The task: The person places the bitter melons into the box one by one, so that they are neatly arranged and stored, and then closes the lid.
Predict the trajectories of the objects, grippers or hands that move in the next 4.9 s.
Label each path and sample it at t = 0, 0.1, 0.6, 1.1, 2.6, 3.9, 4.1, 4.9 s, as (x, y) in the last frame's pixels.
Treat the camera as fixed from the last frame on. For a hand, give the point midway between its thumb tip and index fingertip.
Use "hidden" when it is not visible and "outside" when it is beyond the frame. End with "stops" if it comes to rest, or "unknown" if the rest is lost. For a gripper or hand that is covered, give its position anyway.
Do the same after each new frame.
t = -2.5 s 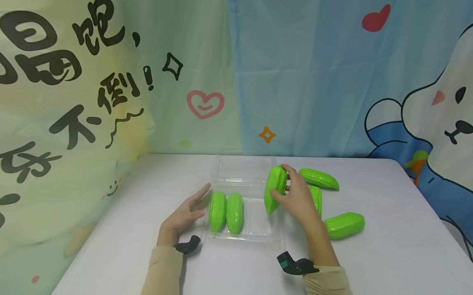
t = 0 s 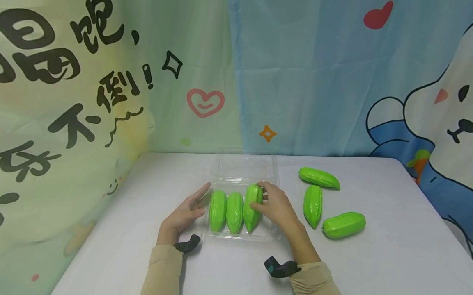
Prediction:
right hand: (259, 193) (259, 193) (258, 195) (258, 196) (257, 200) (257, 201) (257, 200) (298, 175)

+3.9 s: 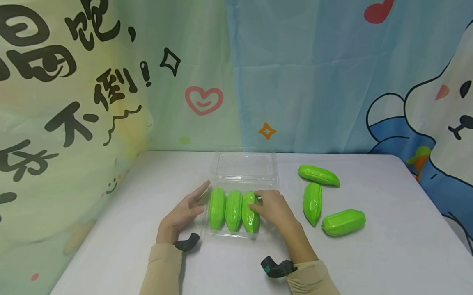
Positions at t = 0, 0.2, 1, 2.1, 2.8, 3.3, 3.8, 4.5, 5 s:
green bitter melon: (313, 203) (313, 203) (313, 203) (313, 203) hidden hidden (313, 204) (309, 201) (305, 194)
right hand: (257, 199) (257, 198) (297, 173) (314, 189) unknown

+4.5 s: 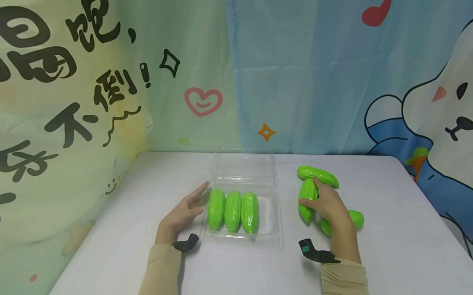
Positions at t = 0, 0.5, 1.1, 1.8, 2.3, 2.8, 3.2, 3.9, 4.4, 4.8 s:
green bitter melon: (307, 201) (304, 195) (293, 188) (278, 185) (272, 188) (269, 190) (267, 193) (265, 198) (266, 203) (265, 204)
right hand: (310, 188) (308, 181) (299, 175) (286, 174) (278, 178) (274, 181) (271, 184) (269, 189) stops

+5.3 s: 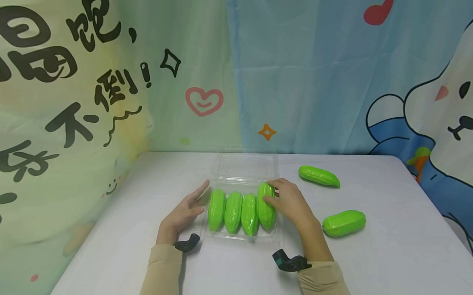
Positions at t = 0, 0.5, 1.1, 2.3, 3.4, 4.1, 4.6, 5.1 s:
green bitter melon: (266, 206) (266, 208) (267, 207) (265, 214) stops
right hand: (270, 188) (269, 189) (269, 190) (266, 193) (269, 205) (282, 185) (323, 159) (323, 166)

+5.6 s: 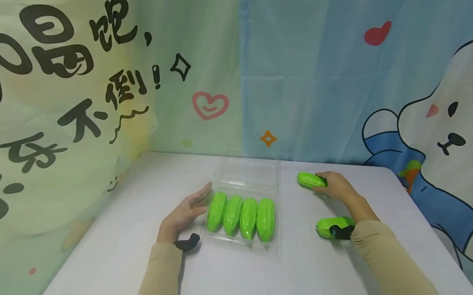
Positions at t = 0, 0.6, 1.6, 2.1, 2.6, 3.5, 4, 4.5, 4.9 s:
green bitter melon: (316, 182) (315, 182) (295, 176) (283, 182) (273, 189) (257, 197) (245, 192) (239, 193) (239, 193)
right hand: (318, 181) (317, 181) (300, 175) (289, 178) (280, 180) (264, 188) (250, 190) (245, 190) (246, 190)

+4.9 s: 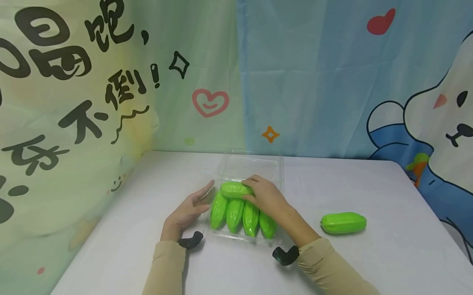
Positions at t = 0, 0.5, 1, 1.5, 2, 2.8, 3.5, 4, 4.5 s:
right hand: (248, 188) (247, 188) (248, 192) (248, 188) (249, 185) (251, 184) (271, 184) (327, 209) (340, 221)

